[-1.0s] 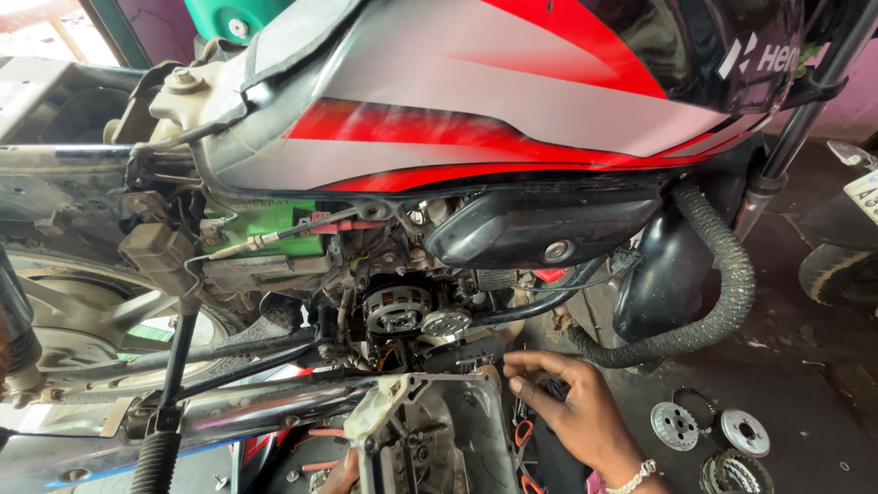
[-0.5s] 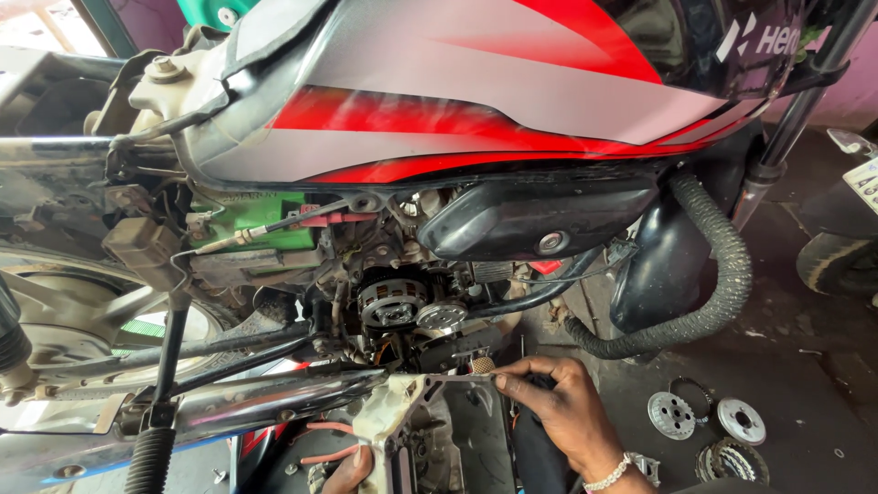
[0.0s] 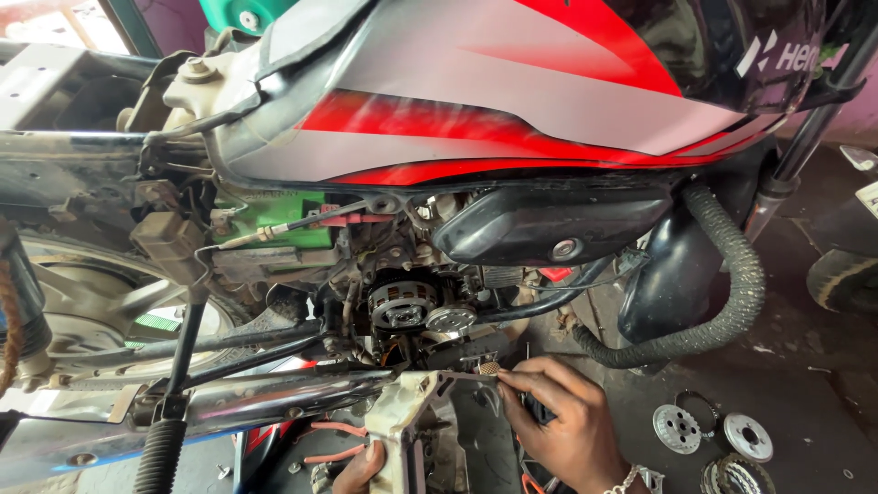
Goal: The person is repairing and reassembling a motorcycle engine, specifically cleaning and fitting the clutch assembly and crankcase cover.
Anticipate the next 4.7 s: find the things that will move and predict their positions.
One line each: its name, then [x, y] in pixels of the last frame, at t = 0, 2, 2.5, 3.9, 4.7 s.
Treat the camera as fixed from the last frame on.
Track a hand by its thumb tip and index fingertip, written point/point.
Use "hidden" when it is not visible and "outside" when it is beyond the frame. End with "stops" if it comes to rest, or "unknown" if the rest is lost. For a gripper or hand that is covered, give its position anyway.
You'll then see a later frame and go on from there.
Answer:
silver metal crankcase cover: [442, 442] [463, 444] [465, 452] [405, 406] [401, 403]
dark cleaning rag: [553, 452] [553, 452] [553, 452] [553, 452] [441, 427]
left hand: [394, 461]/[396, 439] [402, 480]/[435, 454] [421, 445]/[459, 415] [295, 403]/[336, 374] [343, 403]/[348, 392]
right hand: [504, 390]/[503, 372] [525, 366]/[515, 331] [491, 434]/[488, 420] [485, 376]/[475, 374] [479, 402]/[457, 365]

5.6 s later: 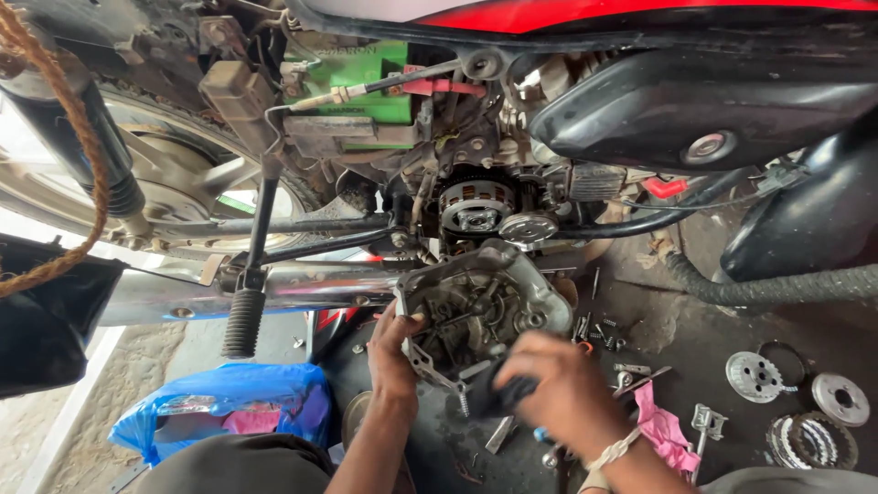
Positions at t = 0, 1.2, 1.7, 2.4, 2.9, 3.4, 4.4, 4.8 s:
dark cleaning rag: [494, 390] [537, 352] [603, 352] [552, 346] [593, 388] [591, 281] [597, 305] [529, 289]
left hand: [410, 323]/[414, 295] [421, 335]/[413, 291] [410, 332]/[400, 293] [419, 339]/[408, 293] [415, 337]/[402, 294] [416, 346]/[404, 301] [419, 332]/[404, 293] [388, 307]/[415, 296]
right hand: [511, 394]/[497, 389] [502, 360]/[513, 368] [587, 353]/[587, 337] [524, 338]/[535, 346] [568, 408]/[563, 391] [549, 281]/[558, 266] [590, 291]/[600, 275] [532, 274]/[538, 258]

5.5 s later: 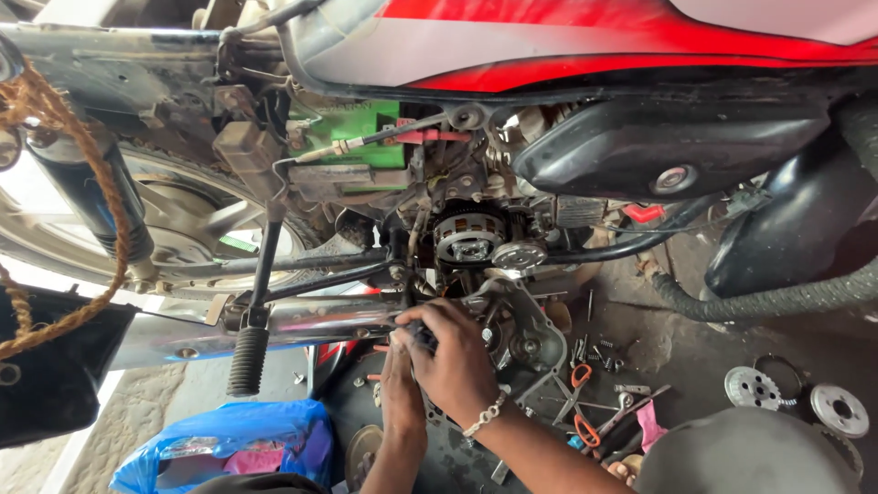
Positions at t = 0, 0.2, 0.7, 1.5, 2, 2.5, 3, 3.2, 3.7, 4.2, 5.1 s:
silver metal crankcase cover: [494, 346] [494, 336] [476, 355] [475, 362] [473, 355] [476, 355] [480, 348] [490, 341] [500, 344] [504, 349] [488, 352]
dark cleaning rag: [421, 333] [411, 355] [544, 337] [468, 312] [505, 293] [533, 301] [551, 318] [516, 352] [469, 375] [467, 390] [563, 364]
left hand: [394, 340]/[411, 324] [390, 351]/[408, 331] [389, 328]/[422, 315] [425, 367]/[425, 314] [432, 367]/[427, 319] [436, 361]/[429, 316] [441, 364]/[438, 317] [447, 364]/[449, 317] [441, 354]/[436, 320] [443, 361]/[439, 324] [436, 346]/[437, 316]
right hand: [403, 325]/[411, 315] [388, 356]/[390, 347] [555, 300]/[545, 288] [464, 301]/[461, 286] [525, 296]/[510, 272] [539, 301]/[526, 281] [566, 330]/[560, 311] [499, 373]/[511, 342] [478, 397]/[474, 386] [465, 380]/[463, 376] [562, 381]/[559, 342]

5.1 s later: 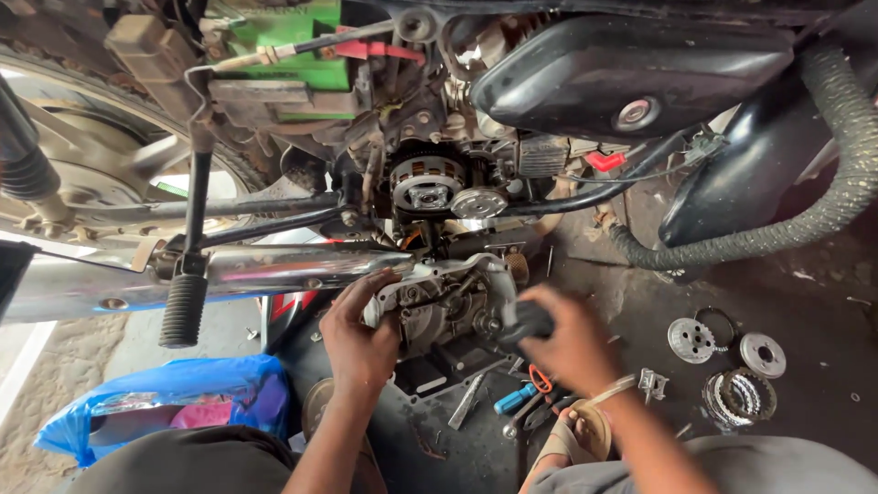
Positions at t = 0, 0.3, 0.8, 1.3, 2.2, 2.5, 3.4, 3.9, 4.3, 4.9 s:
silver metal crankcase cover: [446, 313] [448, 310] [457, 305] [449, 316] [448, 304] [449, 315] [454, 306] [452, 292] [453, 294] [450, 284]
dark cleaning rag: [524, 324] [482, 335] [455, 345] [499, 400] [432, 333] [537, 441] [570, 406] [537, 377] [505, 390] [448, 312]
left hand: [389, 308]/[390, 275] [395, 310]/[402, 274] [403, 312]/[409, 278] [392, 316]/[398, 280] [391, 311]/[398, 279] [392, 311]/[401, 278] [394, 300]/[399, 266] [392, 298]/[405, 266] [395, 301]/[407, 272] [403, 305]/[417, 280]
right hand: [523, 341]/[521, 301] [471, 342]/[483, 327] [467, 348]/[451, 321] [486, 373]/[479, 372] [415, 350]/[413, 339] [495, 428]/[510, 419] [563, 408]/[539, 359] [554, 394]/[538, 366] [494, 360]/[502, 343] [432, 329]/[418, 317]

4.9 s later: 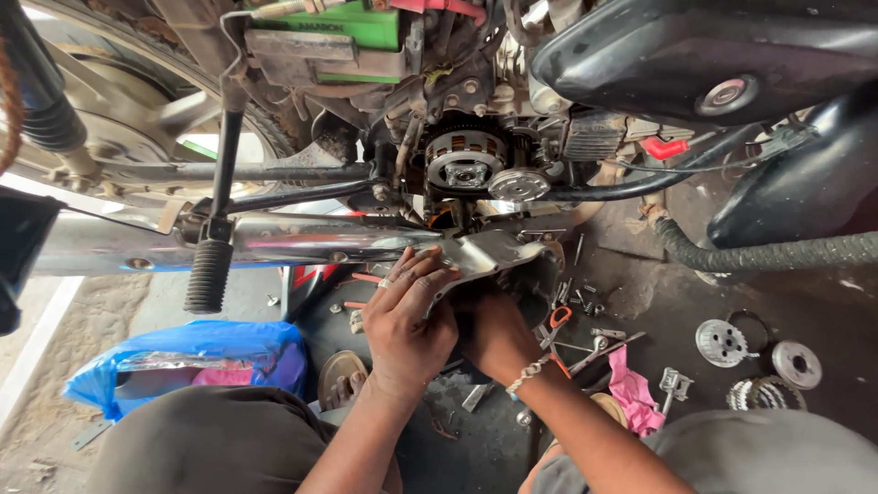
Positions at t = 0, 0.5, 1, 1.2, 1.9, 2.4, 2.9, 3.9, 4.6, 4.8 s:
silver metal crankcase cover: [487, 277] [485, 282] [483, 288] [481, 290] [479, 302] [485, 296] stops
dark cleaning rag: [473, 305] [475, 320] [471, 325] [471, 325] [528, 427] [575, 337] [482, 380] [525, 430] [549, 399] [537, 345]
left hand: [434, 295]/[452, 270] [416, 290]/[430, 261] [417, 289]/[432, 266] [417, 293]/[433, 268] [414, 292]/[430, 267] [417, 290]/[430, 264] [417, 284]/[428, 262] [419, 284]/[429, 262] [415, 286]/[424, 260] [418, 290]/[430, 266]
right hand: [456, 321]/[442, 307] [460, 350]/[465, 330] [473, 357]/[476, 330] [471, 356]/[477, 341] [578, 436]/[561, 397] [567, 343]/[567, 312] [493, 385]/[493, 371] [521, 405]/[517, 382] [579, 323]/[556, 311] [539, 320]/[524, 302]

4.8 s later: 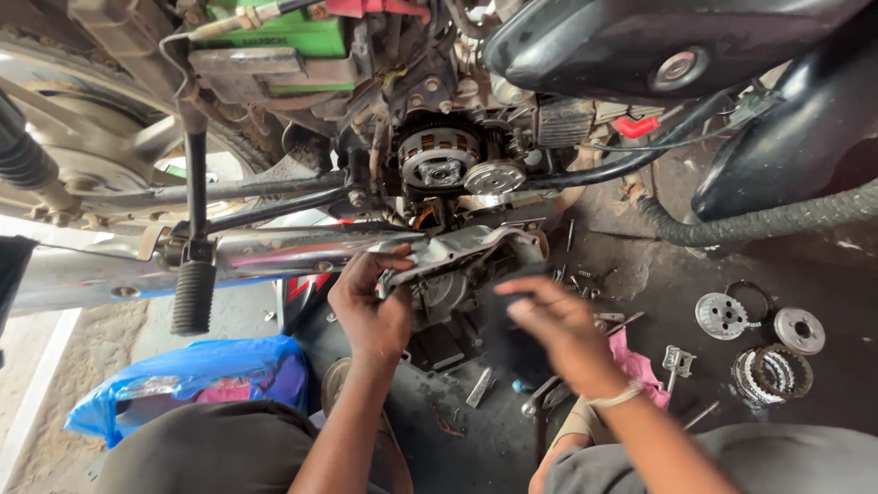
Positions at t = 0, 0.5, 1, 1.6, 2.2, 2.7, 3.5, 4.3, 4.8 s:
silver metal crankcase cover: [460, 288] [465, 268] [465, 266] [471, 266] [470, 267] [460, 285] [471, 263] [472, 260] [478, 260]
dark cleaning rag: [516, 333] [514, 302] [500, 300] [508, 303] [487, 304] [507, 305] [500, 299] [501, 306] [502, 312]
right hand: [515, 309]/[502, 292] [455, 334]/[450, 278] [475, 319]/[458, 279] [466, 322]/[454, 286] [442, 316]/[436, 263] [514, 298]/[527, 273] [442, 335]/[435, 292] [438, 349]/[427, 288] [428, 354]/[408, 300]

